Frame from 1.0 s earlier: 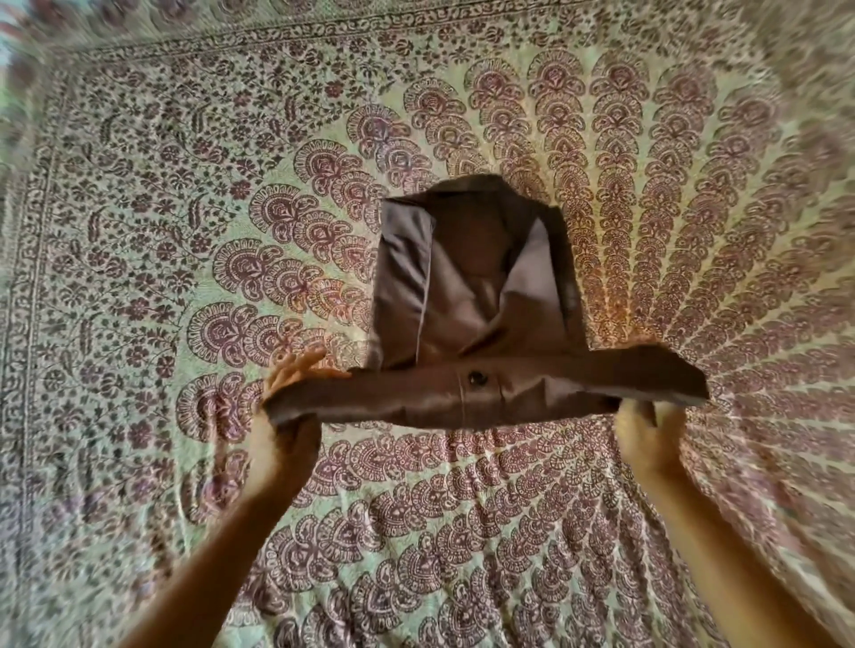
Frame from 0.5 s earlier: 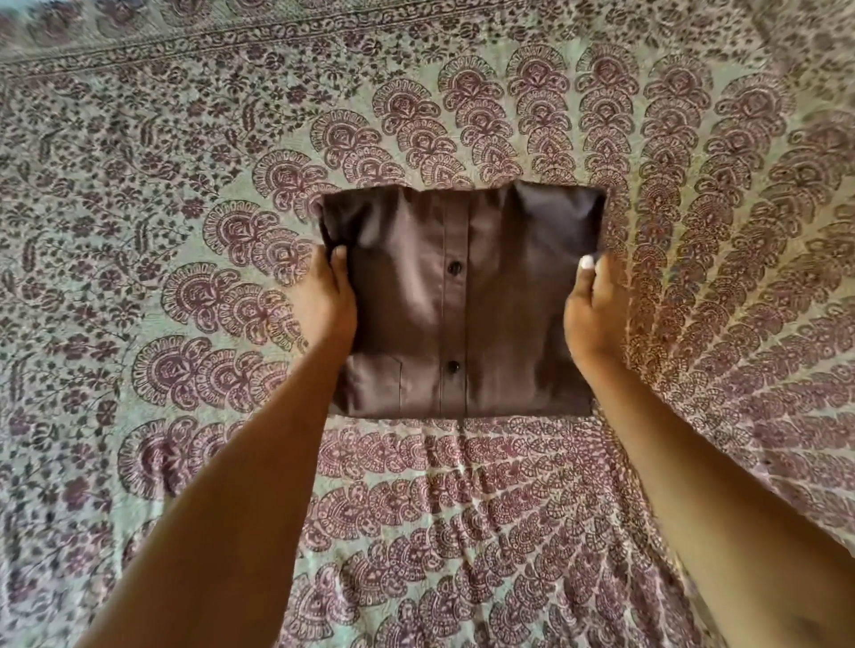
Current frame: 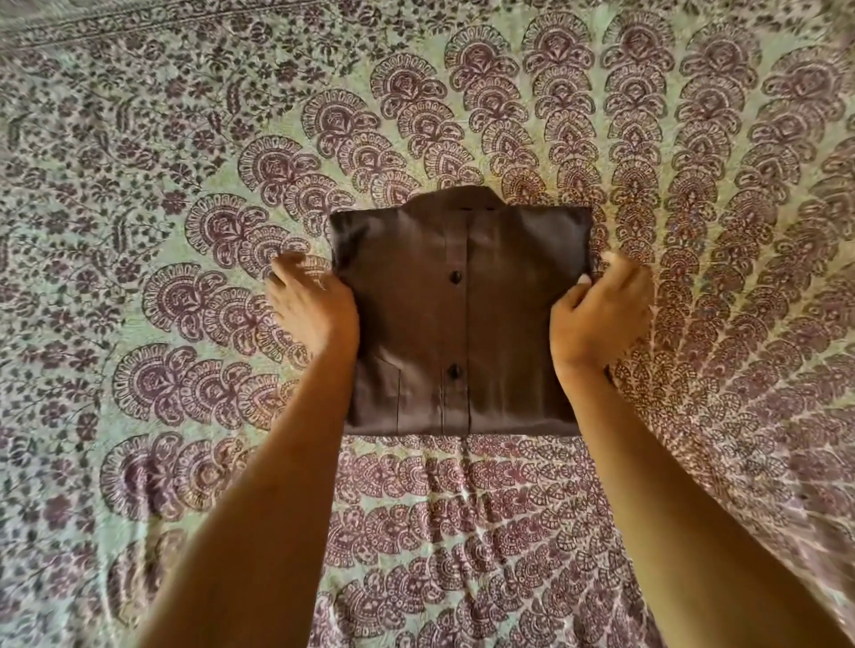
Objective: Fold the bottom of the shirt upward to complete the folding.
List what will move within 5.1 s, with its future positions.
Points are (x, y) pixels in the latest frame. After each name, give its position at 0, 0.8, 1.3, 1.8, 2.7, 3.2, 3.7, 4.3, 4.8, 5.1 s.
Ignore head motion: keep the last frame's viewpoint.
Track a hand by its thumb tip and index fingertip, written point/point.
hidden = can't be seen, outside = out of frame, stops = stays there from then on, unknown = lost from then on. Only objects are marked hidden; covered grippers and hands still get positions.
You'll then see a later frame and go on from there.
brown button-up shirt: (458, 317) (462, 312) (463, 320) (463, 320) (457, 328) (473, 353) outside outside hidden hidden
left hand: (320, 275)/(293, 259) (391, 274)/(369, 230) (323, 353)/(300, 321) (340, 348)/(305, 321) (356, 351)/(354, 324) (470, 411)/(516, 339) (10, 453)/(235, 421) outside unknown
right hand: (590, 277)/(608, 260) (483, 289)/(499, 247) (511, 348)/(528, 305) (543, 347)/(591, 312) (457, 326)/(468, 296) (454, 293)/(501, 273) unknown

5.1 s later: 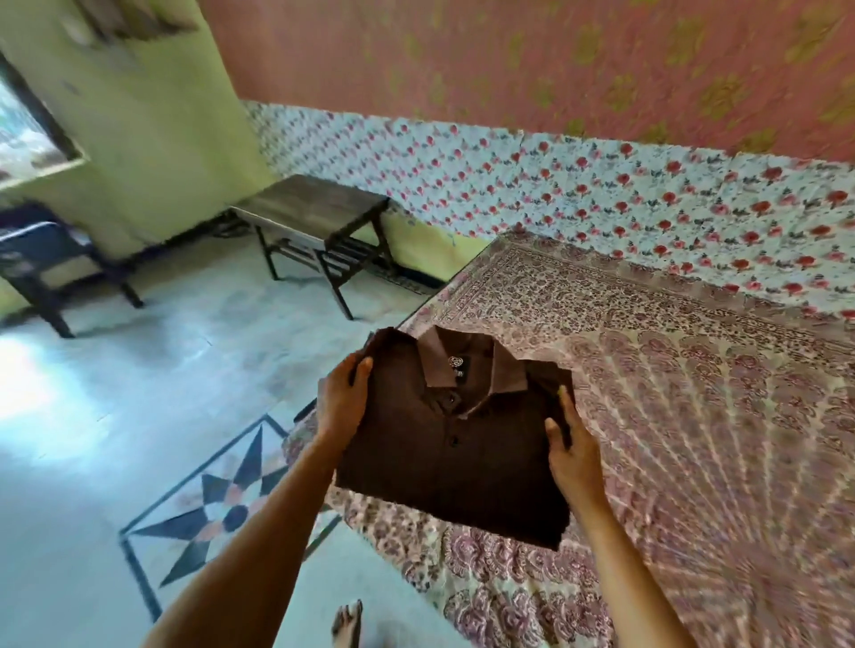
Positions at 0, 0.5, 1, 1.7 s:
brown button-up shirt: (454, 436) (304, 422) (355, 420) (378, 425)
left hand: (368, 358)/(369, 354) (264, 356)/(274, 353) (332, 372)/(338, 370) (331, 401)/(325, 408)
right hand: (546, 419)/(562, 384) (364, 441)/(396, 410) (395, 445)/(424, 424) (400, 466)/(416, 483)

